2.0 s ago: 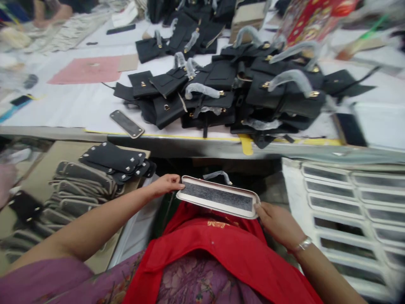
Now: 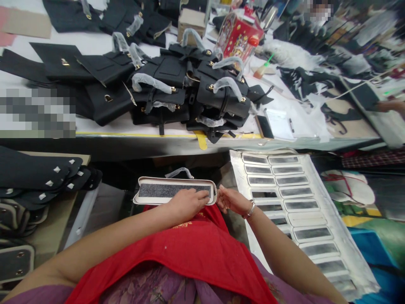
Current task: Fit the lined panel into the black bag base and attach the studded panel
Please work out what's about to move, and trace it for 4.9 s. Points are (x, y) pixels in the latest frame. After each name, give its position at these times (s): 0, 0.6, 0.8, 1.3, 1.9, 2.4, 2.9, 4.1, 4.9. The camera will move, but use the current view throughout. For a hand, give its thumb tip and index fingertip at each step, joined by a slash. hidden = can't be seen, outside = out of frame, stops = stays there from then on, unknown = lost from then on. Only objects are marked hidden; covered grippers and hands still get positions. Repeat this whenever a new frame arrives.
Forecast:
left hand: (202, 205)/(207, 200) (203, 205)/(207, 200) (205, 212)/(208, 200) (138, 181)/(131, 184) (148, 184)/(149, 175) (190, 183)/(193, 183) (190, 189)/(191, 187) (163, 188)/(173, 186) (143, 188)/(151, 183)
right hand: (218, 186)/(217, 201) (207, 190)/(217, 199) (209, 191)/(217, 201) (206, 190)/(215, 199) (210, 189)/(217, 194) (207, 182)/(206, 183) (208, 189)/(208, 189) (178, 182)/(185, 180) (168, 183)/(172, 179)

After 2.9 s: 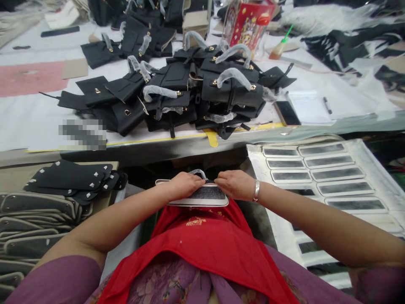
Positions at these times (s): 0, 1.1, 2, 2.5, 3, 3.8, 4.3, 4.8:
white-edged grey lined panel: (192, 193) (187, 192) (188, 191) (187, 192) (186, 192) (187, 190) stops
black bag with wrapped handle: (193, 188) (186, 185) (187, 186) (187, 188) (187, 190) (187, 187) stops
left hand: (200, 187)/(202, 185) (175, 186)/(185, 185) (157, 187)/(165, 183) (178, 203)/(184, 194) (197, 208)/(200, 205) (198, 200)/(194, 200) (196, 198)/(195, 198) (197, 195)/(195, 195)
right hand: (218, 186)/(219, 186) (187, 181)/(195, 178) (179, 182)/(183, 178) (212, 191)/(212, 187) (215, 206)/(213, 206) (214, 204)/(223, 215) (207, 200)/(206, 208) (207, 196)/(204, 204)

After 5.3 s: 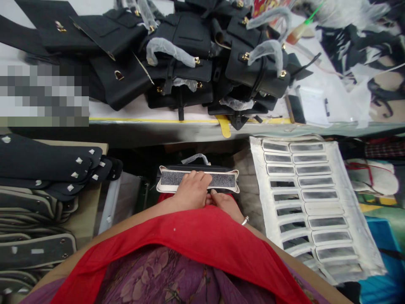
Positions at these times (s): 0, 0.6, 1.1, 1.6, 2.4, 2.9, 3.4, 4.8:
white-edged grey lined panel: (198, 180) (197, 180) (196, 180) (195, 180) (204, 190) (212, 187) (207, 189) (215, 193)
black bag with wrapped handle: (198, 176) (197, 177) (195, 177) (194, 178) (203, 186) (212, 184) (207, 187) (216, 195)
yellow plastic scraper: (225, 126) (225, 126) (225, 126) (225, 126) (220, 127) (268, 160) (248, 188) (249, 184)
left hand: (204, 192)/(207, 186) (191, 188)/(190, 189) (179, 193)/(187, 189) (166, 190)/(183, 184) (174, 204)/(177, 184) (187, 201)/(195, 175) (222, 205)/(226, 178) (241, 177)/(234, 182)
right hand: (208, 189)/(207, 199) (197, 190)/(192, 199) (184, 189)/(178, 199) (163, 199)/(162, 203) (218, 131)/(226, 122) (257, 178)/(255, 168) (255, 197)/(255, 193) (239, 172)/(240, 177)

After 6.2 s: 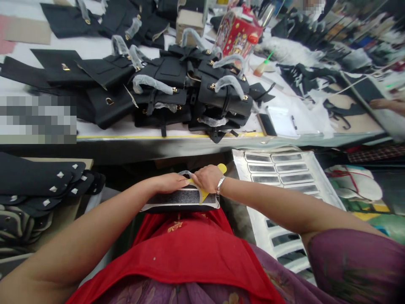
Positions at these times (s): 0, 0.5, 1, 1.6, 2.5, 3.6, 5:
yellow plastic scraper: (208, 182) (224, 170) (170, 172) (155, 165) (166, 172) hidden (229, 212)
left hand: (191, 184)/(186, 190) (140, 181)/(142, 171) (129, 183)/(152, 180) (133, 184)/(152, 184) (143, 183)/(152, 185) (149, 186)/(153, 180) (206, 196)/(217, 180)
right hand: (190, 176)/(198, 180) (213, 161)/(218, 168) (147, 172)/(161, 173) (134, 181)/(149, 176) (142, 180)/(157, 180) unknown

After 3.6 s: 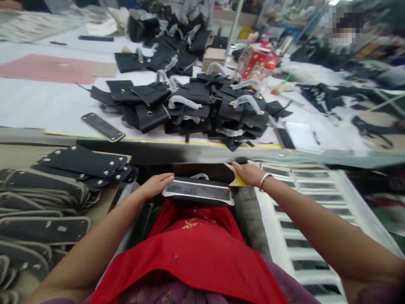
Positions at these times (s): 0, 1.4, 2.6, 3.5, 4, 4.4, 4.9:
yellow plastic scraper: hidden (243, 213) (234, 214) (278, 200) (257, 176) (230, 186) (196, 199)
left hand: (176, 179)/(177, 176) (221, 196)/(232, 182) (239, 196)/(232, 188) (225, 196)/(226, 185) (226, 209)/(229, 188) (223, 207)/(224, 188) (159, 178)/(169, 176)

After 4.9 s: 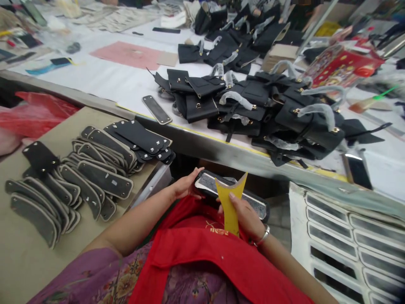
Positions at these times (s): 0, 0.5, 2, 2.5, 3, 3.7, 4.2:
white-edged grey lined panel: (230, 194) (230, 197) (221, 184) (230, 191) (239, 199) (232, 196) (226, 193)
black bag with wrapped handle: (230, 196) (230, 199) (226, 183) (232, 191) (240, 200) (231, 199) (225, 196)
yellow plastic scraper: (231, 203) (202, 209) hidden hidden (205, 199) (227, 213) (263, 209)
left hand: (196, 169)/(203, 170) (190, 165)/(206, 170) (208, 172)/(208, 171) unknown
right hand: (229, 194)/(220, 212) (199, 201)/(194, 211) unknown

